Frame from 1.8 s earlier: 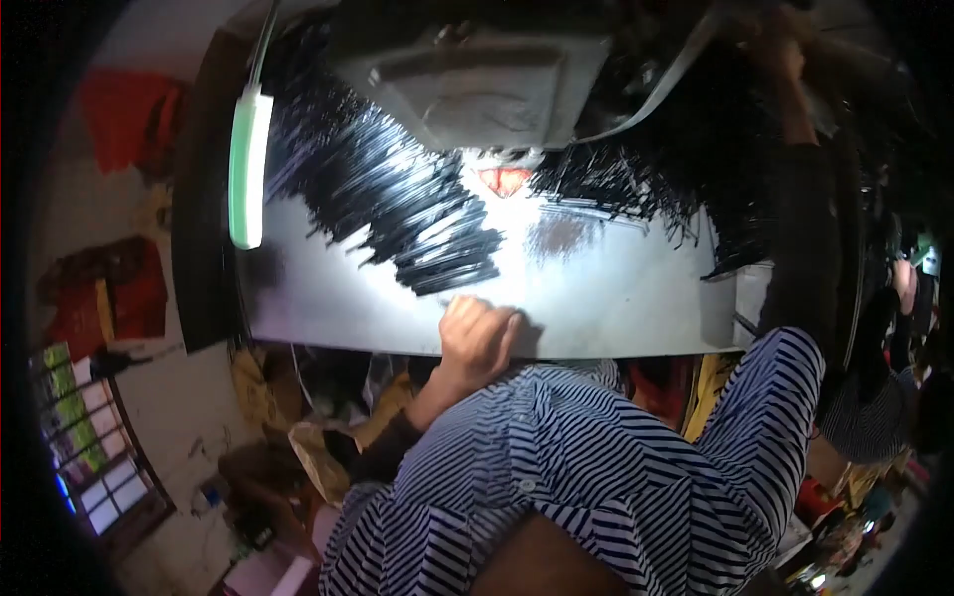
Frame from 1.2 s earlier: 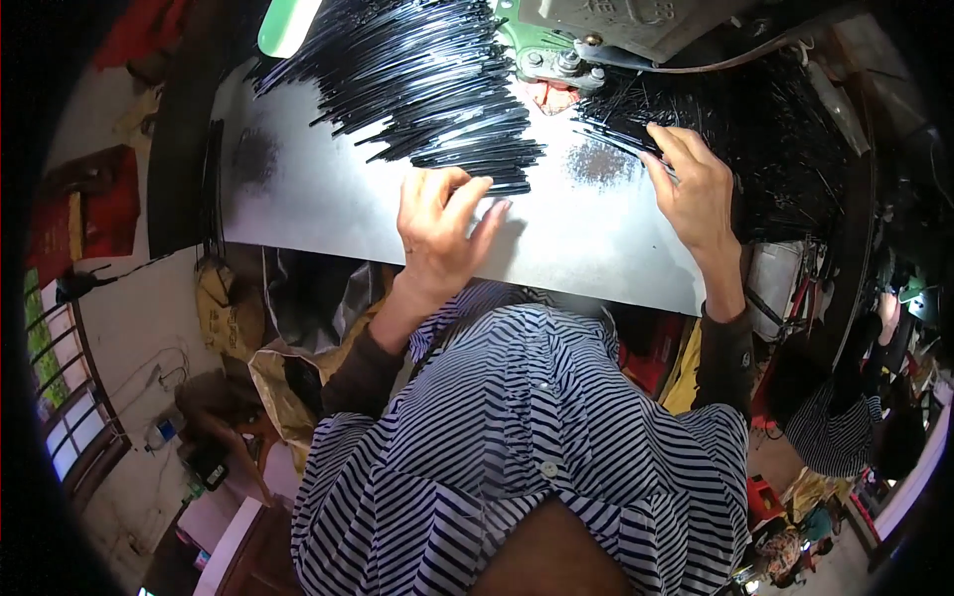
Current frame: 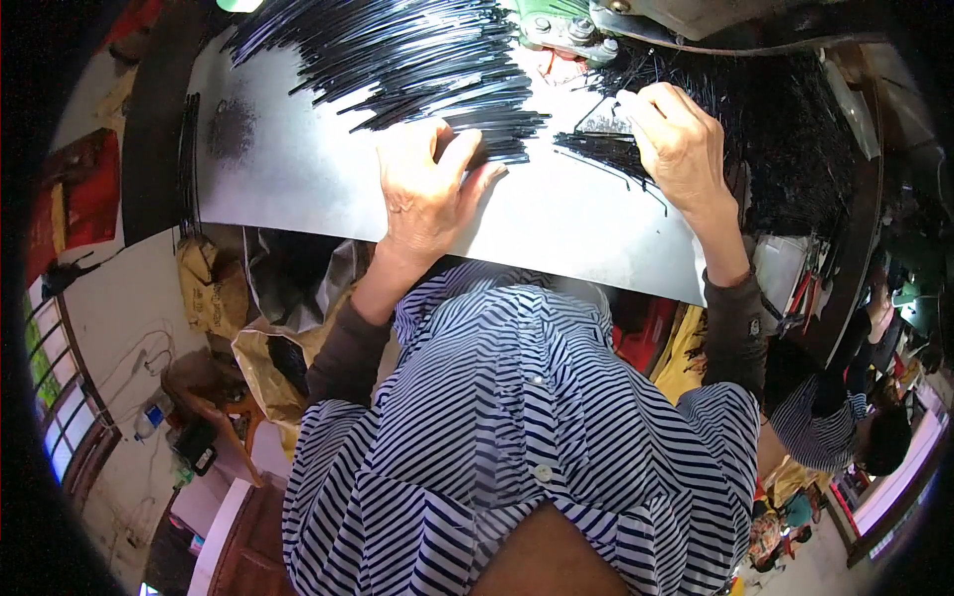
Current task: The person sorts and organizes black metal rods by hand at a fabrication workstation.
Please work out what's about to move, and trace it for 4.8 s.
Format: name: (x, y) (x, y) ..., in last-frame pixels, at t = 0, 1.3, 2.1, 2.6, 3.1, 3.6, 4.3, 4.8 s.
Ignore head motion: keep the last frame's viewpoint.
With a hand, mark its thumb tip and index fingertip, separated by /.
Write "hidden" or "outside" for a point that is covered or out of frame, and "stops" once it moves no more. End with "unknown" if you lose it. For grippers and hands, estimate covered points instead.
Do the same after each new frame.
left hand: (492, 170)/(478, 132) (498, 171)/(480, 135) (496, 168)/(478, 134) (489, 164)/(472, 131) (487, 165)/(471, 133) (486, 167)/(468, 133) (499, 134)/(509, 123) (471, 159)/(472, 146)
right hand: (642, 114)/(627, 96) (593, 122)/(571, 104) (667, 145)/(673, 139) (683, 179)/(690, 155) (656, 123)/(656, 118) (641, 123)/(647, 120) (622, 135)/(630, 123) (591, 133)/(595, 131)

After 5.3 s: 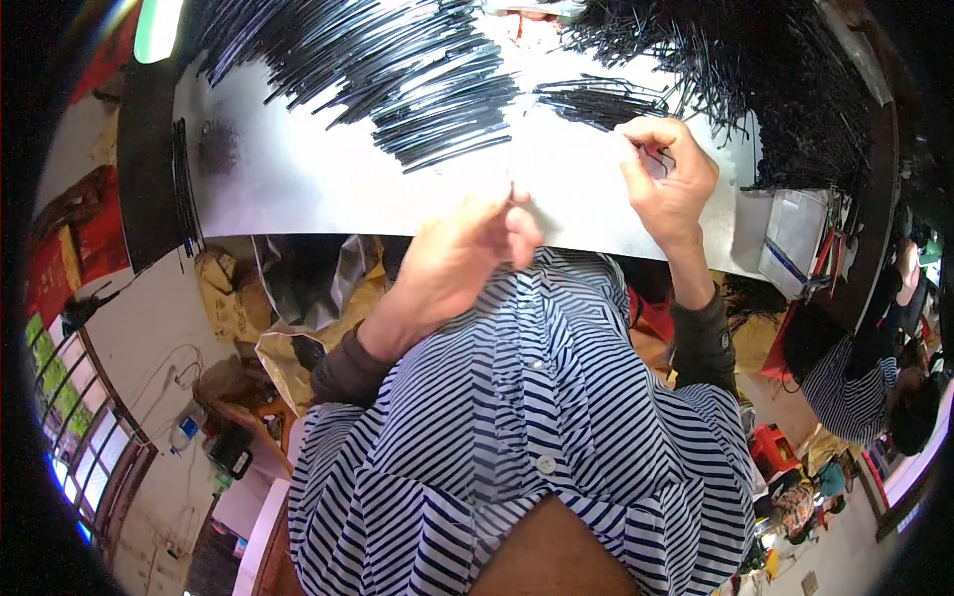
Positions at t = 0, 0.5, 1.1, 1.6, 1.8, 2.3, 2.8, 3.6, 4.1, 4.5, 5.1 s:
thin bent black wire: (650, 155) (659, 154) (632, 141) (633, 133) (634, 130) (635, 122) (507, 160) (517, 168) (524, 201) (520, 171) (542, 162)
straight black metal rod: hidden hidden hidden (473, 143) (473, 150) (473, 164) (487, 166) (423, 175) (441, 200) (456, 188) (476, 155)
straight black metal rod: hidden hidden hidden hidden hidden (477, 172) (509, 180) (474, 188) (479, 164) (486, 161) (500, 163)
left hand: (495, 185)/(524, 195) (615, 177)/(637, 179) (475, 208)/(496, 194) (441, 159)/(449, 143) (443, 166)/(449, 150) (454, 195)/(443, 167) (475, 198)/(498, 168) (438, 175)/(458, 180) (453, 202)/(464, 195) (466, 188)/(481, 174) (464, 174)/(451, 161)
right hand: (625, 134)/(639, 123) (666, 168)/(671, 148) (625, 144)/(623, 115) (630, 120)/(633, 114) (628, 126)/(627, 119) (637, 138)/(631, 113) (538, 178)/(527, 154) (517, 191)/(516, 177) (531, 191)/(531, 181) (530, 193)/(525, 176) (550, 176)/(541, 160)

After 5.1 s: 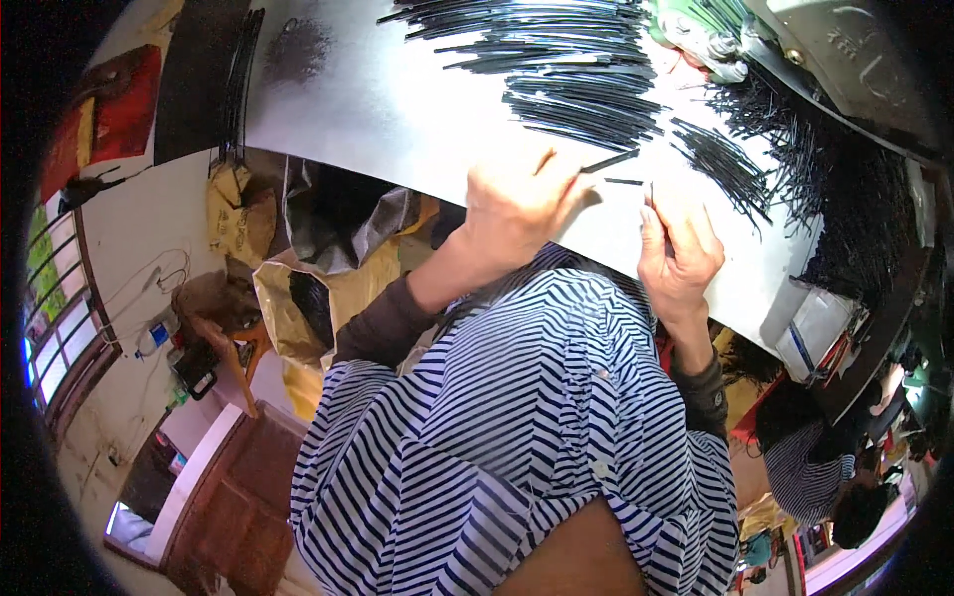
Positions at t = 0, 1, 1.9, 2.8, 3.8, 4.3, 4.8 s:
small bundle of bent black wires: (724, 165) (724, 165) (724, 165) (738, 143) (756, 167) stops
thin bent black wire: (651, 195) hidden (698, 193) (715, 171) (701, 180) (699, 156) (699, 156)
straight black metal rod: (617, 182) (580, 209) (596, 211) stops
batch of straight black metal rods: hidden (574, 157) (618, 174) stops
left hand: (579, 178)/(574, 162) (519, 135)/(521, 122) (471, 111)/(498, 93) (485, 110)/(509, 98) (614, 130)/(602, 122) (615, 125)/(604, 109) (615, 120)/(608, 108)
right hand: (652, 209)/(653, 194) (622, 186)/(611, 159) (689, 198)/(679, 185) (727, 164)/(720, 148) (708, 175)/(693, 164) (709, 149)/(697, 129) (711, 144)/(698, 122)

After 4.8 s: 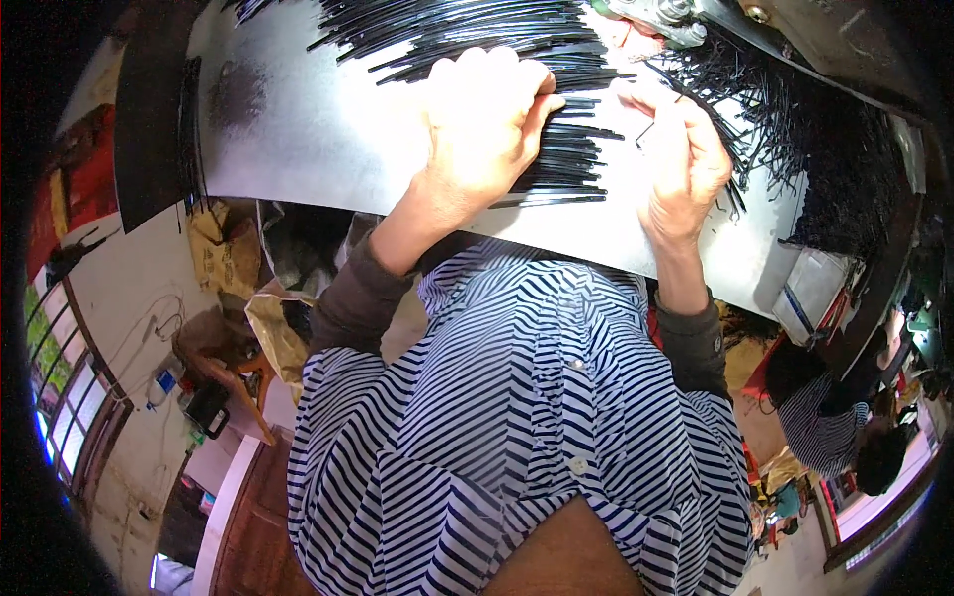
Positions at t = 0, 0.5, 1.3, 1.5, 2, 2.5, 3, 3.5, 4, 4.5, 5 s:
thin bent black wire: (653, 125) (652, 132) (604, 108) (621, 113) (655, 147) hidden hidden hidden hidden hidden hidden
batch of straight black metal rods: (565, 161) (565, 161) (565, 161) (565, 161) (565, 161) (565, 161) (551, 163) (541, 156) (548, 165) stops
left hand: (557, 102)/(545, 91) (550, 100)/(548, 89) (548, 108)/(554, 94) (548, 113)/(555, 96) (527, 122)/(545, 98) (550, 147)/(567, 124) (500, 126)/(513, 102) (496, 126)/(505, 95) (524, 132)/(527, 113) (523, 108)/(533, 92) (524, 118)/(528, 101)
right hand: (664, 109)/(647, 88) (671, 110)/(643, 89) (610, 125)/(608, 104) (614, 123)/(612, 105) (620, 131)/(623, 122) (637, 147)/(631, 143) (697, 139)/(705, 115) (623, 140)/(613, 120) (608, 133)/(606, 112) (596, 99)/(596, 80) (585, 119)/(593, 106)

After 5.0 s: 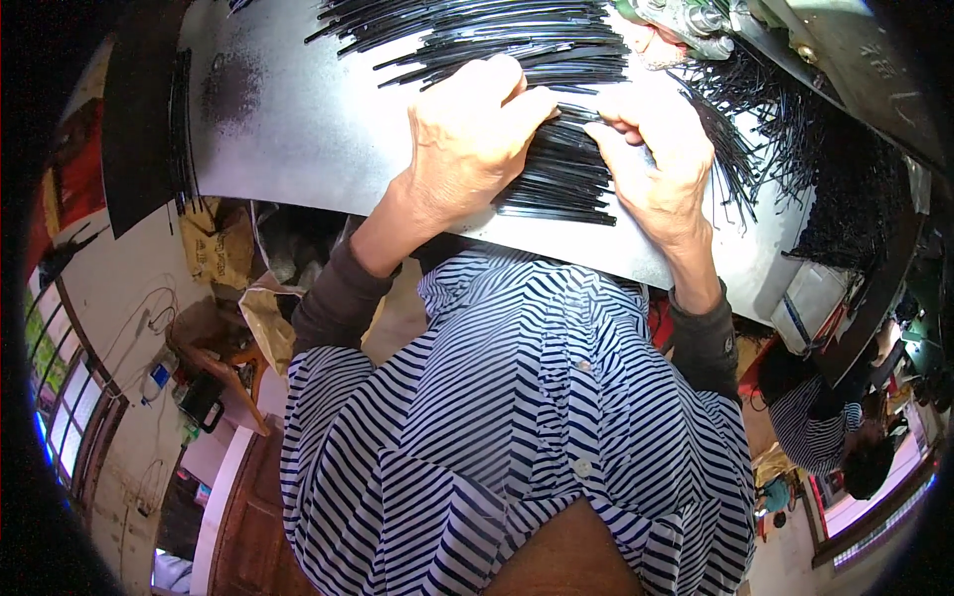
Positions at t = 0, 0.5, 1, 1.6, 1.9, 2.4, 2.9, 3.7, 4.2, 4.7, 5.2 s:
handful of black metal rods: hidden (555, 143) (561, 152) (547, 146) (548, 161) (466, 140) (504, 151) (554, 169) (511, 171) (402, 151) (519, 116)
left hand: (539, 120)/(545, 103) (544, 130)/(567, 112) (549, 131)/(573, 117) (542, 133)/(559, 123) (526, 139)/(556, 125) (459, 112)/(483, 88) (530, 112)/(548, 97) (555, 126)/(565, 111) (548, 142)/(563, 121) (424, 69)/(427, 55) (513, 89)/(515, 70)
right hand: (601, 124)/(610, 111) (608, 138)/(619, 125) (610, 145)/(618, 132) (602, 148)/(611, 138) (600, 152)/(608, 144) (606, 158)/(608, 146) (615, 142)/(622, 126) (603, 141)/(610, 124) (612, 163)/(616, 149) (637, 129)/(634, 107) (586, 70)/(586, 57)

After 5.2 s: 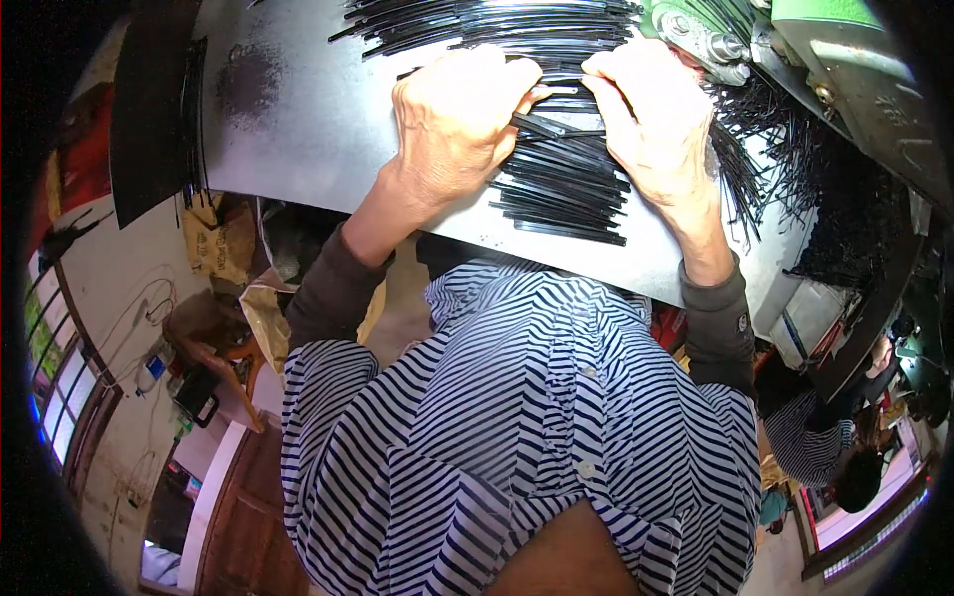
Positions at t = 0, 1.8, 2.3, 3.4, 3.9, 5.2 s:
handful of black metal rods: (534, 125) hidden (591, 118) (552, 90) (334, 48) (519, 99)
left hand: (529, 99)/(532, 80) (571, 101)/(639, 84) (532, 99)/(599, 73) (577, 104)/(580, 101) (385, 5)/(413, 14) (510, 101)/(513, 80)
right hand: (599, 83)/(600, 72) (666, 124)/(661, 117) (644, 99)/(644, 96) (640, 104)/(637, 95) (654, 123)/(654, 118) (648, 132)/(650, 118)

